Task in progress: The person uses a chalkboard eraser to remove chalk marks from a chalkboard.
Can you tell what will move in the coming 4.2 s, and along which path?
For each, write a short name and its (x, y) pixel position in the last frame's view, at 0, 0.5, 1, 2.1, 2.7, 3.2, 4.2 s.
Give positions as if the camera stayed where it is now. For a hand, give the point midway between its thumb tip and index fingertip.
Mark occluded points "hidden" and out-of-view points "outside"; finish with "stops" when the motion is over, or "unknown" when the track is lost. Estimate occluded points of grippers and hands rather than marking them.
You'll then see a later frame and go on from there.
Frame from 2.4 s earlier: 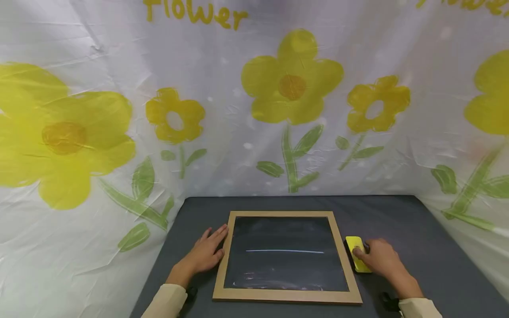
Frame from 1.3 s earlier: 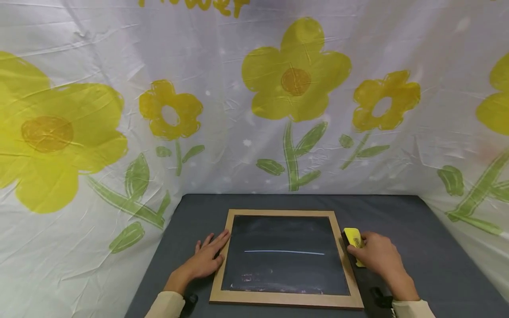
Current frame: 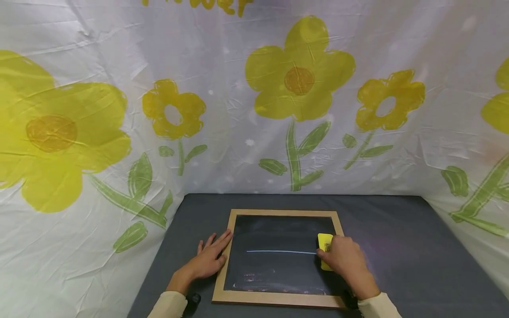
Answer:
yellow chalkboard eraser: (327, 252) (313, 251) (294, 250) (260, 247) (247, 249) (249, 249) (276, 250)
right hand: (320, 251) (306, 250) (287, 249) (251, 244) (240, 246) (241, 247) (268, 249)

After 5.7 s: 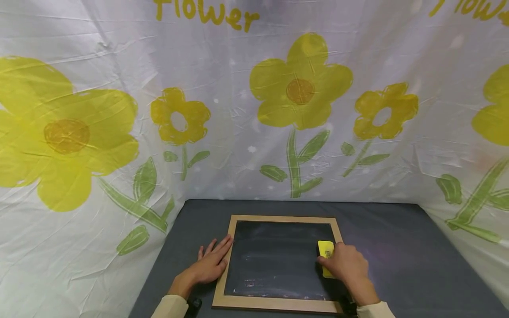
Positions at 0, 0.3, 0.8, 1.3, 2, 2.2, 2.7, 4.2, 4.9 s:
yellow chalkboard eraser: (328, 259) (334, 260) (334, 260) (330, 261) (309, 258) (303, 258) (290, 257) (264, 256) (253, 256)
right hand: (322, 257) (329, 258) (328, 258) (324, 260) (303, 257) (297, 256) (284, 254) (256, 254) (246, 254)

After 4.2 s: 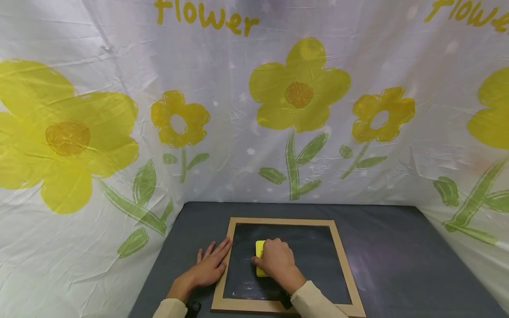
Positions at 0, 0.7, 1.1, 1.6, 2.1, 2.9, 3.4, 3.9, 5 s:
yellow chalkboard eraser: (263, 258) (252, 259) (248, 259) (242, 260) (242, 260) (251, 259) (270, 259) (286, 260) (322, 261)
right hand: (256, 256) (245, 256) (240, 257) (234, 257) (235, 257) (244, 257) (263, 256) (280, 257) (316, 259)

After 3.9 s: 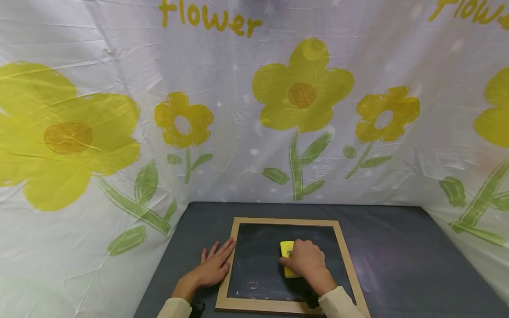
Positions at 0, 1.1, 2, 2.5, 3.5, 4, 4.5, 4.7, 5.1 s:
yellow chalkboard eraser: (289, 259) (326, 261) (337, 263) (329, 262) (305, 259) (292, 259) (278, 258) (272, 258) (265, 258)
right hand: (283, 256) (319, 259) (331, 261) (321, 260) (297, 257) (284, 256) (271, 255) (266, 255) (257, 255)

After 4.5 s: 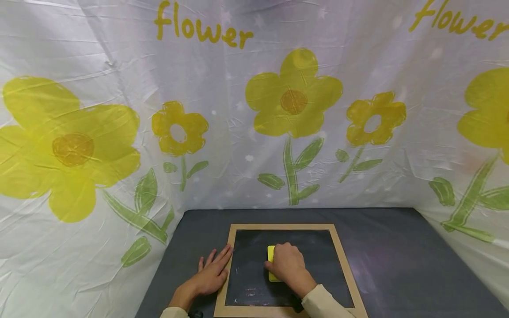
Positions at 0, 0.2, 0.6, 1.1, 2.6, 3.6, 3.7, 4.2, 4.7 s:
yellow chalkboard eraser: (275, 263) (269, 263) (262, 264) (253, 264) (249, 264) (261, 264) (263, 264) (276, 264) (291, 264)
right hand: (268, 260) (263, 261) (254, 261) (245, 261) (242, 262) (254, 261) (256, 261) (269, 261) (284, 262)

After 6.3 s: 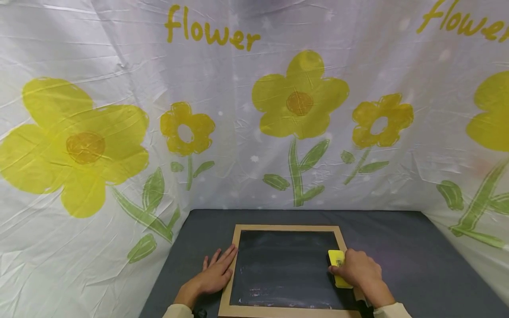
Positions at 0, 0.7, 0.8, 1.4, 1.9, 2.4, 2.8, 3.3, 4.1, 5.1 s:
yellow chalkboard eraser: (340, 269) (338, 268) (339, 268) (332, 268) (328, 267) (316, 267) (306, 267) (290, 266) (268, 267) (249, 269)
right hand: (333, 266) (332, 265) (332, 265) (325, 265) (319, 264) (307, 263) (297, 263) (282, 262) (259, 263) (241, 265)

